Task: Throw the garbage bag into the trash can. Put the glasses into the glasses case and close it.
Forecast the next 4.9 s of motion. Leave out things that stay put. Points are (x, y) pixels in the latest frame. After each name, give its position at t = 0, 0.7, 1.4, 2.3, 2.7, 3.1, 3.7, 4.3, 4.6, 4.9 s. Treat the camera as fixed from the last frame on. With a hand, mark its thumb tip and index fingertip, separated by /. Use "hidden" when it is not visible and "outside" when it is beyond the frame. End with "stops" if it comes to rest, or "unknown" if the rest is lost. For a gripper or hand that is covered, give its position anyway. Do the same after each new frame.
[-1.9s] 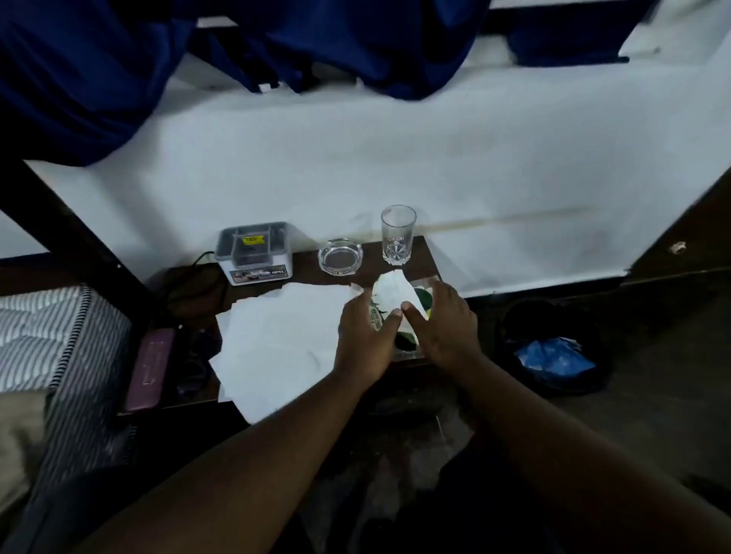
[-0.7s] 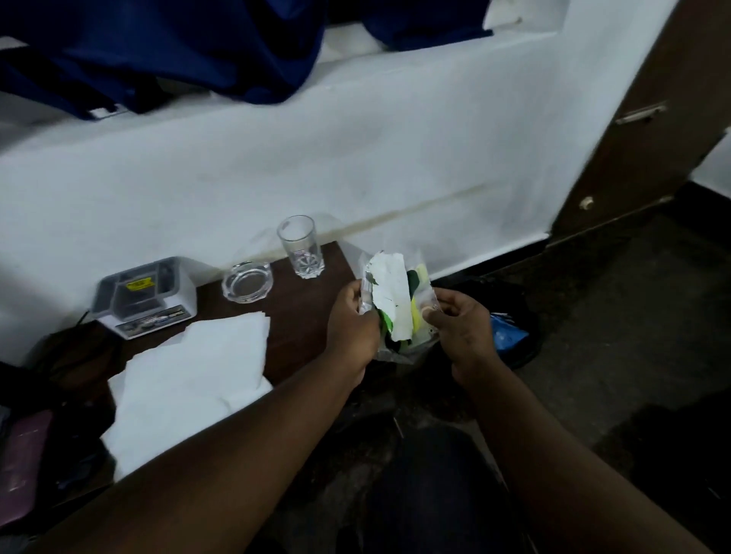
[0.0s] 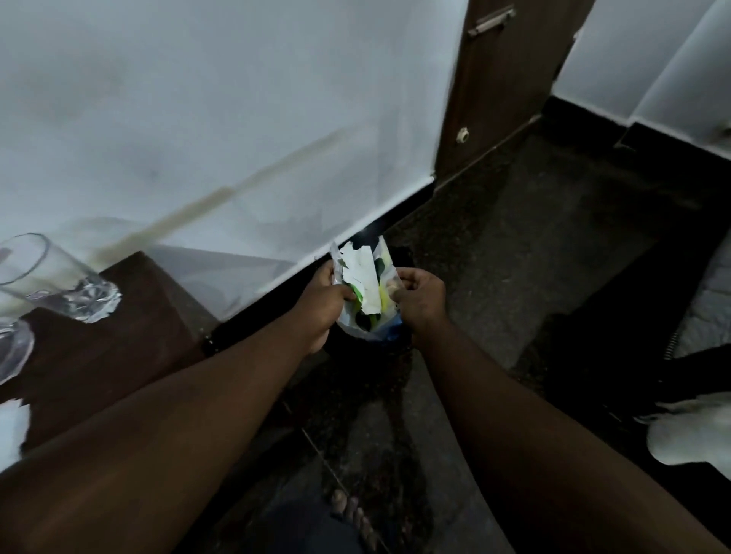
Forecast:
clear plastic garbage bag with paper scraps: (367, 288) (365, 303) (372, 291) stops
left hand: (354, 303)/(354, 268) (353, 324)/(330, 278) (81, 351)/(66, 277) outside outside outside outside unknown
right hand: (393, 297)/(392, 282) (393, 315)/(387, 288) (99, 331)/(100, 272) outside outside outside outside outside outside unknown

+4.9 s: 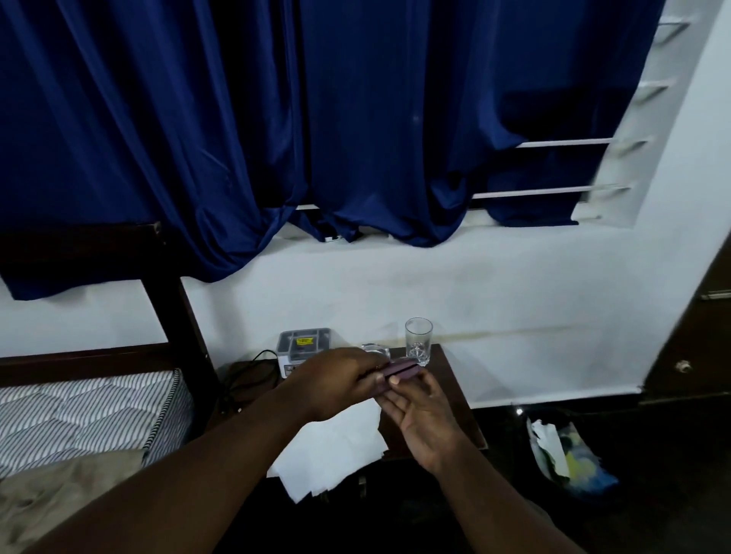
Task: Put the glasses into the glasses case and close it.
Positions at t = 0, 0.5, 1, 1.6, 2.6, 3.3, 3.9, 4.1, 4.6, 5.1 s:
purple glasses case: (391, 374) (359, 367) (298, 372) (185, 421) (179, 414) (182, 414) (181, 412) (199, 406) (274, 362) (337, 353)
blue-framed glasses: (227, 441) (227, 441) (227, 441) (227, 441) (236, 445) (227, 447) (230, 433) (231, 412) (276, 369) (342, 368)
left hand: (383, 374)/(389, 362) (332, 361)/(341, 354) (261, 362)/(284, 365) (140, 427)/(161, 428) (135, 426)/(153, 425) (136, 426)/(155, 426) (141, 420)/(158, 420) (163, 410)/(180, 409) (258, 358)/(280, 360) (318, 338)/(341, 342)
right hand: (388, 380)/(395, 362) (376, 373)/(382, 349) (325, 391)/(331, 363) (257, 422)/(250, 413) (255, 438)/(239, 440) (252, 435)/(250, 435) (252, 419)/(254, 421) (256, 397)/(254, 400) (305, 361)/(305, 363) (367, 370)/(358, 356)

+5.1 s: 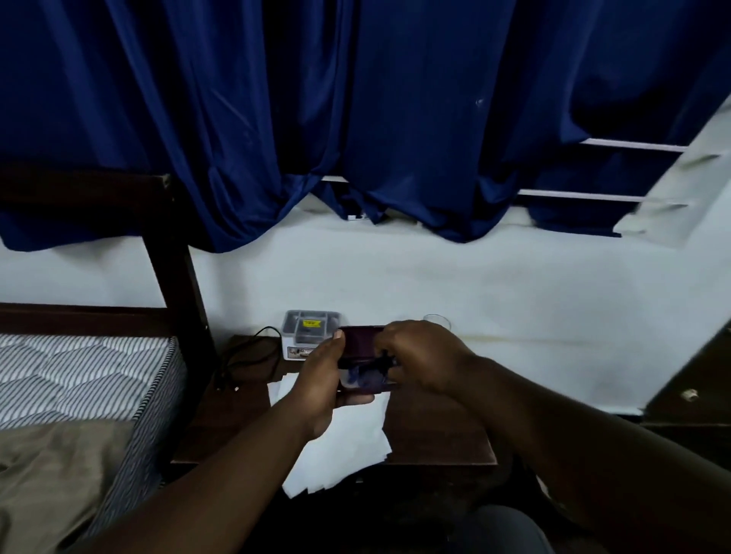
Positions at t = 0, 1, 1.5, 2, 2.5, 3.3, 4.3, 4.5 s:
purple glasses case: (363, 356) (404, 352) (387, 338) (379, 341) (370, 352) (312, 350) (237, 395) (227, 408)
blue-framed glasses: (368, 375) (410, 369) (391, 357) (380, 358) hidden hidden hidden hidden
left hand: (338, 332)/(362, 339) (373, 321)/(400, 334) (343, 313)/(368, 322) (325, 300)/(366, 321) (339, 340)/(349, 332) (288, 346)/(288, 337) (212, 419)/(204, 407) (209, 440)/(197, 420)
right hand: (390, 375)/(380, 358) (415, 359)/(407, 356) (459, 295)/(466, 308) (440, 295)/(409, 328) (401, 338)/(402, 336) (335, 338)/(340, 332) (244, 361)/(250, 356) (230, 378)/(233, 373)

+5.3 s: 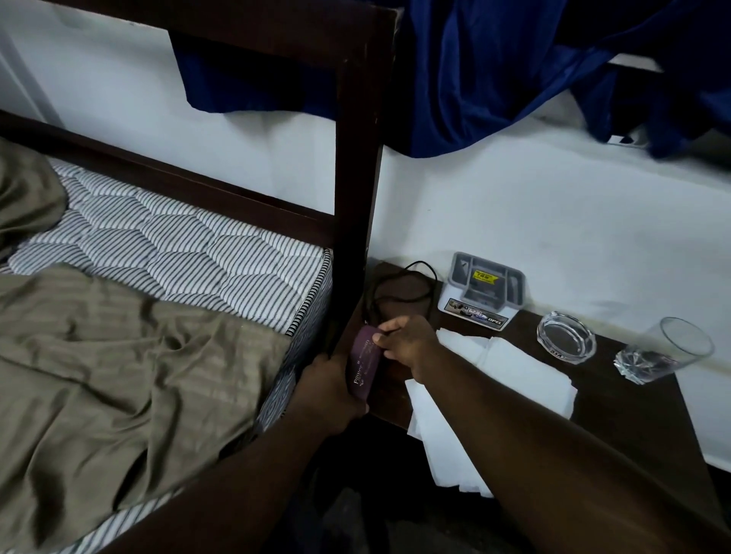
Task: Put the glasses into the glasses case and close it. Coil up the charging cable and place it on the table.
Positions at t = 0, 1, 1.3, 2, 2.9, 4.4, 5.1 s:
black charging cable: (403, 290) (406, 276) (404, 277) (408, 260) (622, 245) outside hidden
left hand: (370, 410)/(347, 348) (375, 300)/(362, 296) (380, 296)/(368, 300) (398, 273)/(400, 274) (681, 194)/(699, 215) unknown
right hand: (373, 340)/(379, 335) (389, 303)/(386, 301) (378, 298)/(377, 295) (400, 269)/(396, 267) (702, 132)/(662, 179) outside unknown

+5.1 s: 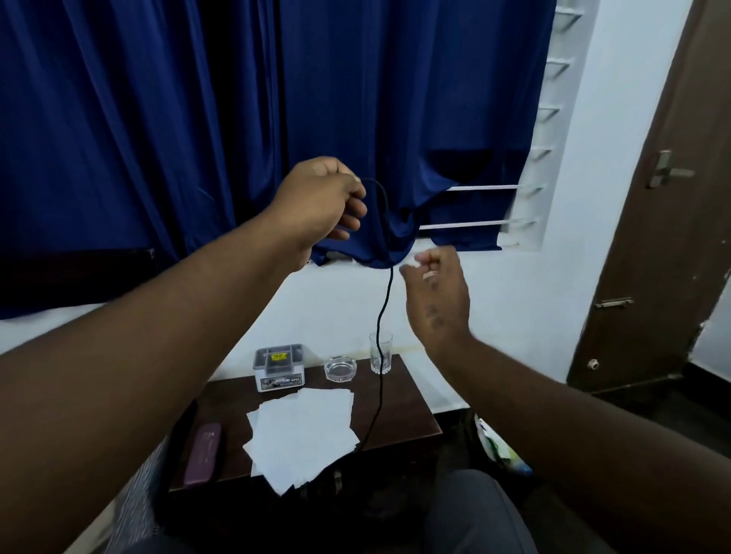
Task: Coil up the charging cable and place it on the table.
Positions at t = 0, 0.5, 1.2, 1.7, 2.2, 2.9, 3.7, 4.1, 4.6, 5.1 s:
black charging cable: (383, 308) (404, 275) (375, 285) (432, 250) (348, 193) (316, 219) (331, 215) (306, 225) (317, 244) (323, 243)
left hand: (347, 184)/(361, 191) (346, 155)/(362, 181) (345, 159)/(345, 171) (358, 190)/(366, 208) (334, 140)/(341, 151) (321, 187)/(333, 199) (322, 179)/(326, 193) (302, 194)/(311, 204) (322, 222)/(324, 241) (324, 210)/(325, 229)
right hand: (408, 265)/(417, 263) (387, 182)/(376, 182) (354, 225)/(342, 240) (361, 171)/(374, 195) (360, 212)/(346, 217) (332, 218)/(341, 234) (357, 204)/(355, 216) (325, 257)/(323, 270) (329, 220)/(349, 228) (351, 208)/(356, 232)

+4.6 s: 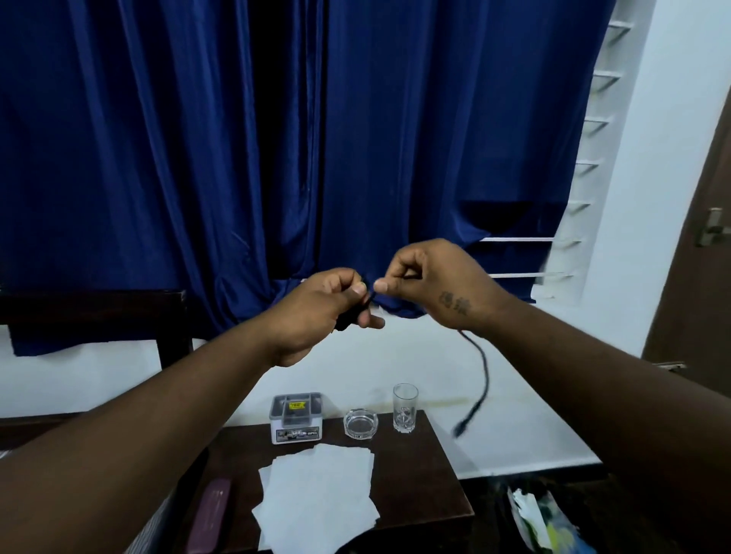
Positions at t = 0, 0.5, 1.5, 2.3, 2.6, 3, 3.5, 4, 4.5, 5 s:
black charging cable: (356, 308) (363, 307) (346, 323) (357, 313) (361, 319) (360, 321) (359, 317) (362, 317) (357, 318) (371, 322)
left hand: (362, 284)/(364, 305) (367, 275)/(369, 296) (352, 297)/(354, 320) (351, 278)/(354, 305) (359, 283)/(362, 310) (360, 279)/(359, 307) (352, 274)/(352, 303) (350, 274)/(351, 302) (341, 285)/(351, 298) (345, 312)/(350, 314)
right hand: (371, 284)/(392, 293) (393, 270)/(396, 294) (362, 314)/(364, 327) (371, 294)/(367, 292) (370, 319)/(372, 292) (375, 333)/(366, 295) (382, 299)/(365, 295) (366, 325)/(371, 308) (364, 326)/(371, 310) (378, 324)/(384, 318)

